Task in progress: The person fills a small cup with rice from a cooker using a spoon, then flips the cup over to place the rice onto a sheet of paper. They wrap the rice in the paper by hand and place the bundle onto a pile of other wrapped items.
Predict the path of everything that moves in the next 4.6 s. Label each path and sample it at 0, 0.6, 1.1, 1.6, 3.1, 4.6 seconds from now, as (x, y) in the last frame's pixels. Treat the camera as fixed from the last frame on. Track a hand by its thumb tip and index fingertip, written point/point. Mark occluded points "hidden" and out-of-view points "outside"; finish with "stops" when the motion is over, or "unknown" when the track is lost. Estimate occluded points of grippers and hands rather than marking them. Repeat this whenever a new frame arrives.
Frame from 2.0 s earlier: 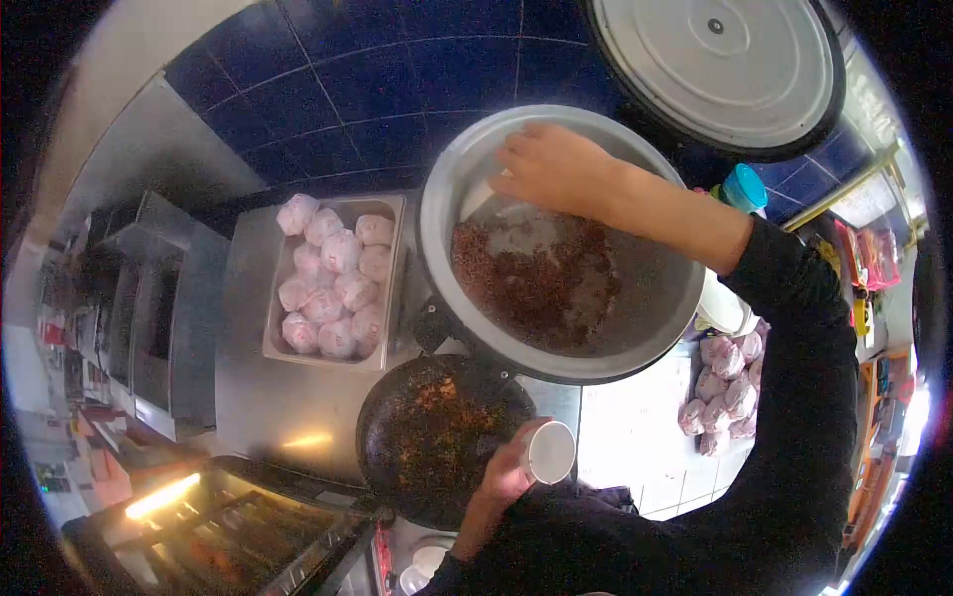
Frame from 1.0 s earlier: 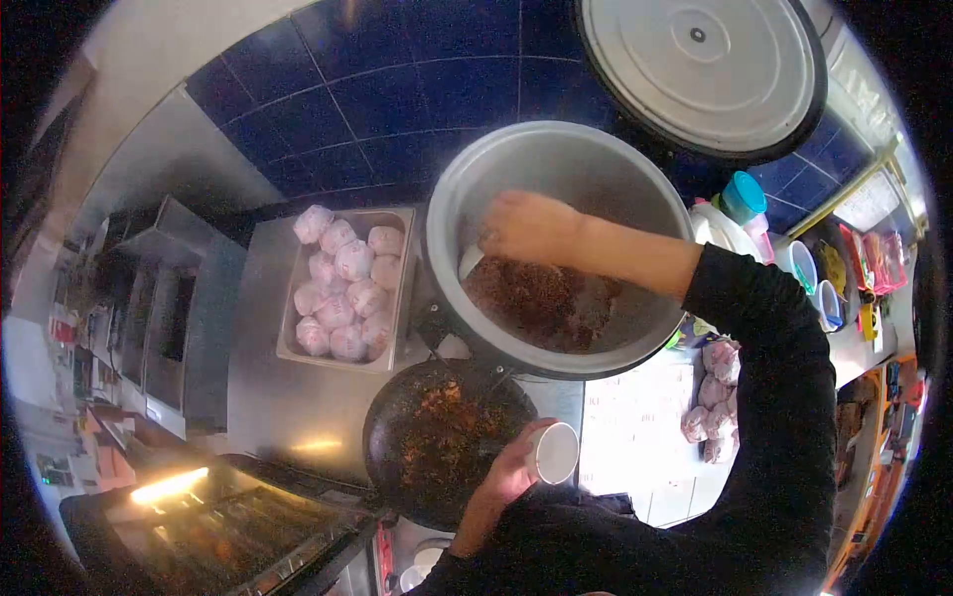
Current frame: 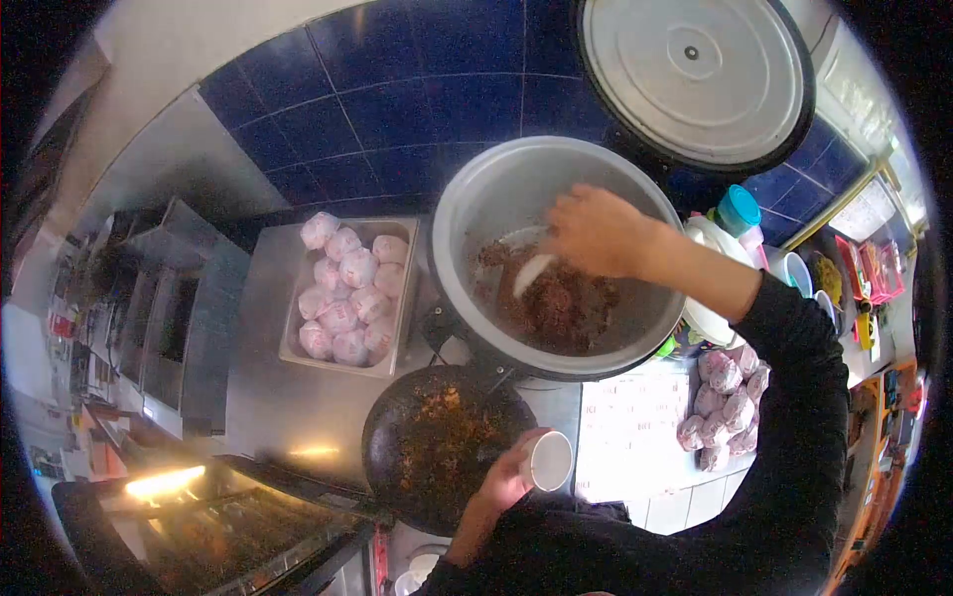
white rice spoon: (532, 271) (513, 273) (518, 288) (523, 301) (543, 243) (614, 285)
right hand: (565, 250)/(565, 248) (558, 258)/(558, 255) (554, 285)/(551, 279) (541, 279)/(544, 276) (574, 228)/(576, 227) (611, 256)/(609, 246)

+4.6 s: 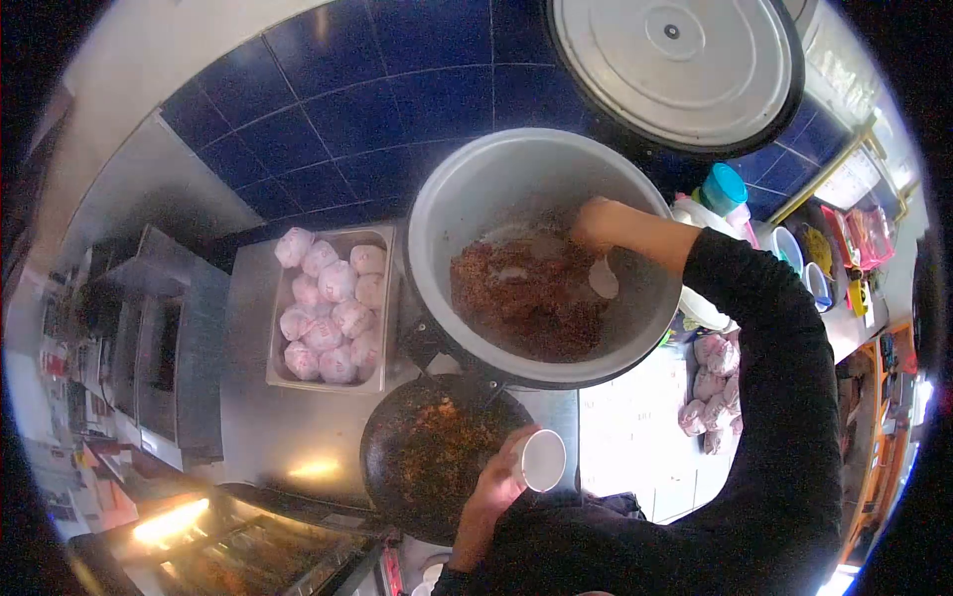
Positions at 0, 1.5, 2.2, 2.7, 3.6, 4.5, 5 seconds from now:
small white cup: (541, 460) (450, 447) (532, 258) (502, 273) (450, 297) (520, 252) (505, 262)
white rice spoon: (603, 277) (556, 255) (562, 245) (537, 219) hidden (542, 237) (545, 227)
portion of red rice: hidden (520, 275) (513, 266) (506, 257) (454, 277) (490, 261) (508, 253)
left hand: (510, 451)/(535, 424) (444, 442)/(422, 406) (494, 233)/(525, 208) (452, 247)/(483, 218) (384, 287)/(418, 241) (484, 216)/(503, 207) (452, 227)/(487, 197)
right hand: (598, 247)/(595, 237) (563, 248)/(569, 253) (619, 272)/(628, 258) (608, 230)/(602, 239) (539, 279)/(538, 275) (597, 272)/(600, 257) (634, 224)/(626, 235)

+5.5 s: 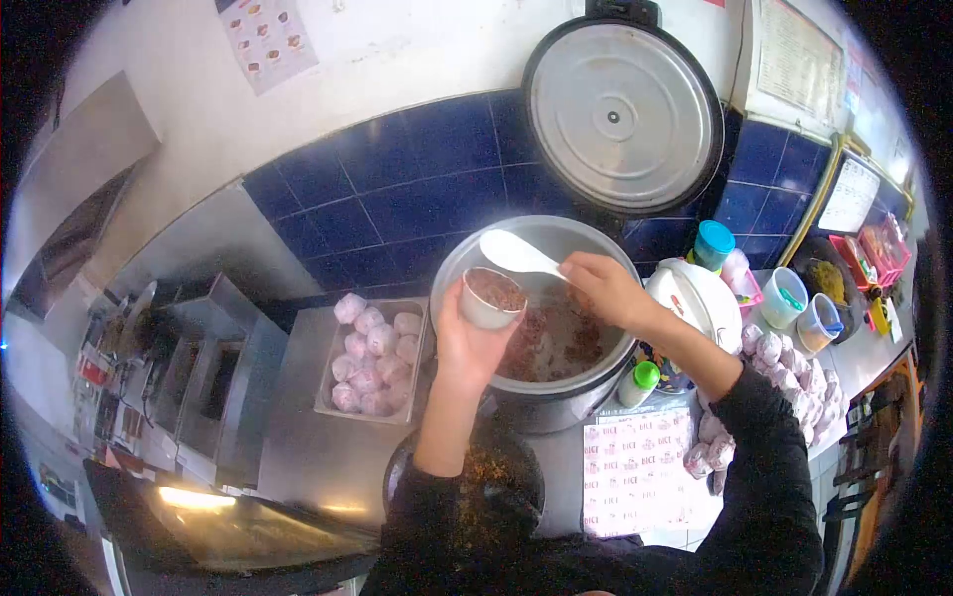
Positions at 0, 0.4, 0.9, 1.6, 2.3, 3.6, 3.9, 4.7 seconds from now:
small white cup: (491, 299) (488, 296) (481, 295) (479, 293) (460, 297) (651, 471) (656, 469) (564, 494)
white rice spoon: (515, 252) (525, 270) (558, 273) (519, 290) (555, 293) hidden hidden hidden
portion of red rice: (494, 289) (487, 284) (483, 287) (472, 269) (460, 289) hidden hidden (636, 469)
left hand: (457, 275)/(485, 260) (455, 272)/(477, 256) (448, 273)/(481, 264) (449, 269)/(478, 256) (412, 291)/(445, 268) (658, 475)/(659, 456) (659, 476)/(661, 455) (579, 510)/(557, 515)
right hand: (560, 272)/(562, 292) (580, 288)/(580, 295) (599, 282)/(598, 289) (579, 297)/(580, 310) (592, 291)/(598, 290) (822, 565)/(809, 580) (835, 561)/(812, 595) (705, 504)/(702, 507)

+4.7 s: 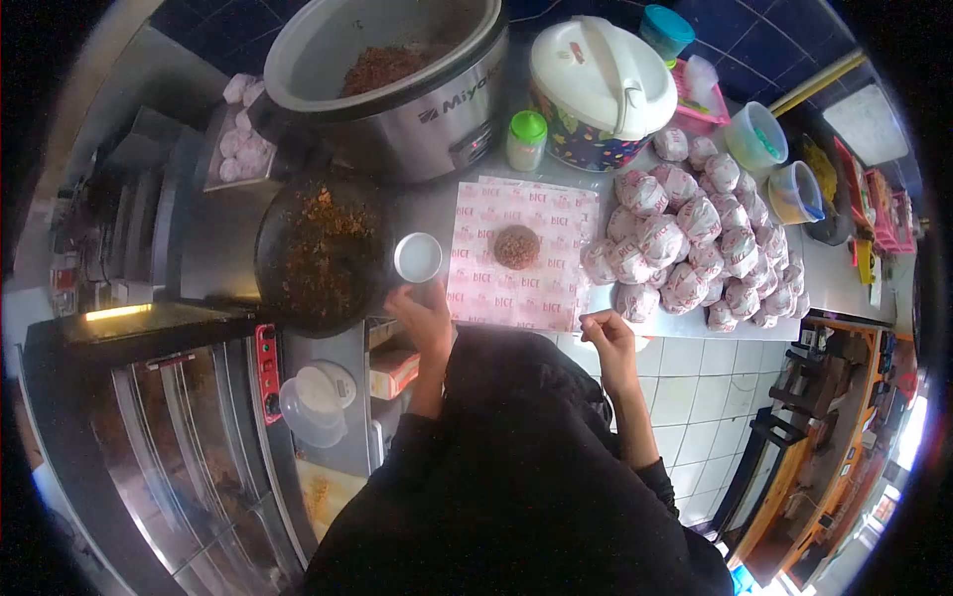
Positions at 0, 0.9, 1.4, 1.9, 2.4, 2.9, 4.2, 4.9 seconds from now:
pink printed wrapping paper: (517, 256) (517, 257) (518, 258) (518, 259) (519, 258) (517, 258) (538, 257) (514, 262)
portion of red rice: (515, 246) (515, 246) (515, 246) (515, 246) (515, 246) (515, 246) (525, 252) (517, 270)
left hand: (437, 282)/(410, 283) (458, 320)/(456, 296) (458, 318)/(458, 304) (461, 321)/(459, 307) (463, 322)/(461, 306) (462, 319)/(460, 307) (518, 302)/(519, 294) (506, 335)/(514, 324)
right hand: (586, 316)/(584, 320) (601, 313)/(598, 317) (600, 314)/(598, 319) (598, 316)/(596, 320) (601, 315)/(598, 319) (602, 315)/(599, 319) (518, 347)/(517, 331) (524, 302)/(523, 289)

